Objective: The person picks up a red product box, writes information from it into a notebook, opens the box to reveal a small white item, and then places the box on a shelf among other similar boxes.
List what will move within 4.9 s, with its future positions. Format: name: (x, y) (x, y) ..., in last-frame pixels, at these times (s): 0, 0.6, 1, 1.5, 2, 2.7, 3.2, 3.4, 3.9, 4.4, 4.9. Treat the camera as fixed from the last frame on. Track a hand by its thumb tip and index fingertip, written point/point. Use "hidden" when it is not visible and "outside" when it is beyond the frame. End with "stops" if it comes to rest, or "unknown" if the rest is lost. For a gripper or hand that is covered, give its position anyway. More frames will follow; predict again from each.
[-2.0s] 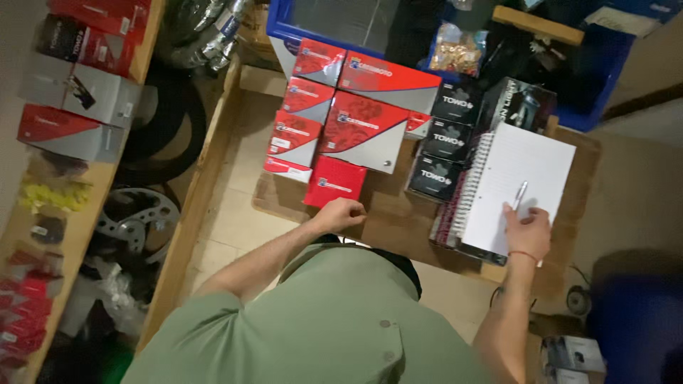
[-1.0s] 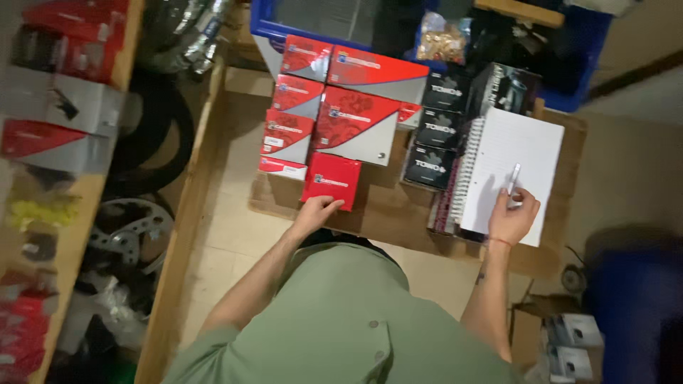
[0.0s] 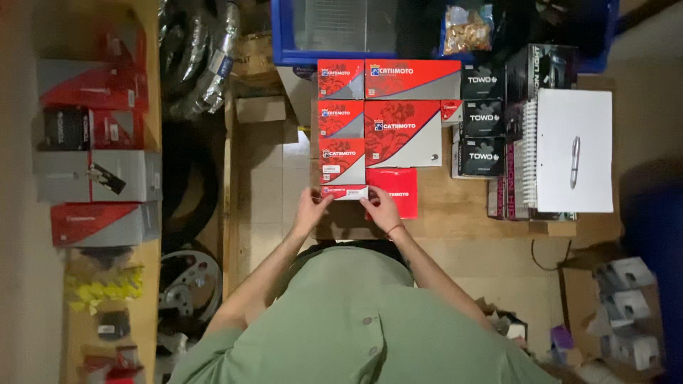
slim red and white Catimoto box: (344, 193) (350, 195) (373, 172) (442, 170) (566, 172) (613, 166) (612, 170) (624, 171) (672, 167) (667, 167) (660, 162)
left hand: (338, 199)/(323, 193) (338, 205)/(323, 193) (352, 187)/(340, 155) (401, 184)/(392, 144) (503, 184)/(495, 146) (549, 180)/(543, 139) (539, 183)/(537, 143) (551, 183)/(548, 142) (605, 180)/(598, 147) (598, 180)/(593, 151) (599, 175)/(596, 146)
right hand: (358, 199)/(368, 186) (361, 204)/(372, 180) (383, 184)/(403, 157) (436, 186)/(468, 155) (534, 183)/(563, 154) (567, 182)/(595, 155) (575, 183)/(603, 158) (581, 185)/(612, 159) (615, 179)/(645, 151) (618, 178)/(639, 151) (606, 175)/(631, 148)

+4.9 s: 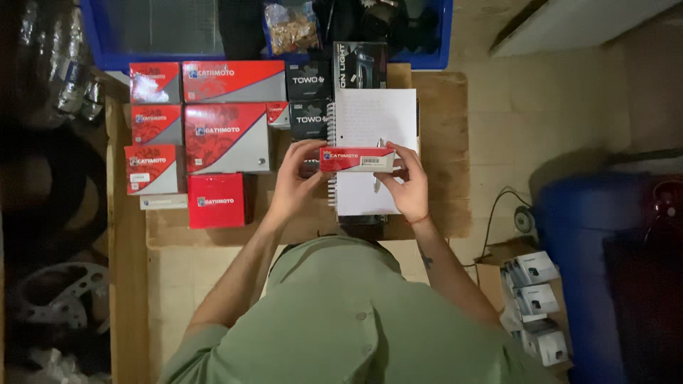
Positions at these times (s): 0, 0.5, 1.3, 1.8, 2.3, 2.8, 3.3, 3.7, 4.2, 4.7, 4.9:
slim red and white Catimoto box: (357, 160) (363, 156) (324, 146) (318, 150) (320, 153) (314, 151) (313, 151) (314, 146) stops
silver pen: (378, 178) (378, 178) (378, 162) (388, 186) (391, 177) (379, 155) stops
left hand: (332, 174)/(324, 144) (335, 168)/(328, 134) (309, 165)/(295, 135) (302, 170)/(290, 139) (301, 170)/(292, 142) (302, 170)/(288, 143) (297, 169)/(284, 143) (300, 164)/(285, 137) stops
right hand: (377, 173)/(391, 144) (381, 169)/(400, 140) (368, 179)/(379, 181) (373, 172)/(368, 161) (379, 164)/(377, 149) (354, 156)/(353, 148) (349, 160)/(351, 156) stops

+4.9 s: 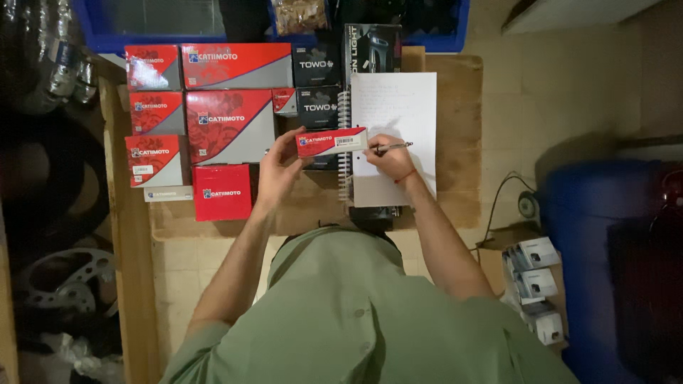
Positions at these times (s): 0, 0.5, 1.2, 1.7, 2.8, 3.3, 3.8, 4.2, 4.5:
silver pen: (390, 147) (388, 147) (390, 146) (393, 145) (392, 145) (392, 145) (398, 141) stops
right hand: (362, 154)/(364, 148) (362, 151)/(364, 146) (364, 153)/(366, 148) (366, 153)/(366, 147) (366, 154)/(368, 147) (366, 155)/(369, 148) (368, 149)/(367, 145) (371, 144)/(369, 141) (371, 143)/(371, 140)

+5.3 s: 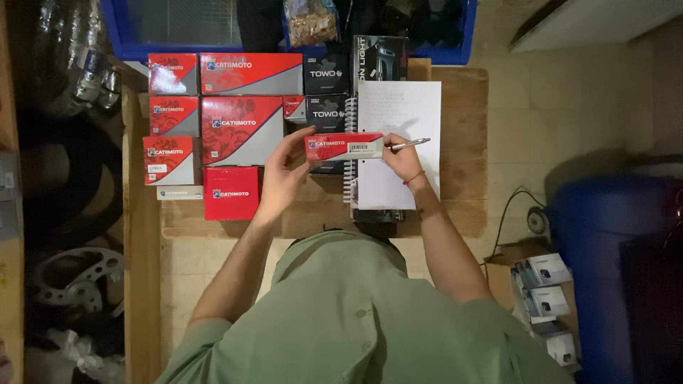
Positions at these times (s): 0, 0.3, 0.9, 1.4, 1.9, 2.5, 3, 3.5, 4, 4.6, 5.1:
right hand: (376, 147)/(377, 146) (375, 146)/(377, 146) (374, 145)/(377, 144) (371, 142)/(373, 142) (381, 142)/(381, 141) (390, 160)/(394, 154) (392, 154)/(393, 146) (392, 154)/(392, 147) (376, 159)/(378, 148) stops

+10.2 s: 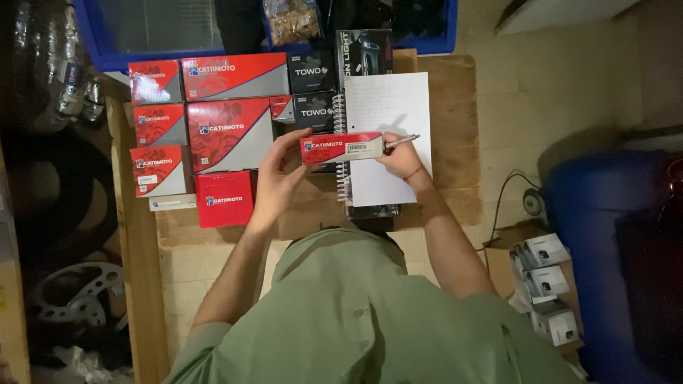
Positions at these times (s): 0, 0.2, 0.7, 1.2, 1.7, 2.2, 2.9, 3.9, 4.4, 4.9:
right hand: (366, 157)/(372, 147) (367, 156)/(373, 148) (369, 153)/(373, 147) (373, 153)/(375, 146) (370, 153)/(374, 146) (370, 147)/(374, 141) (376, 150)/(377, 143) stops

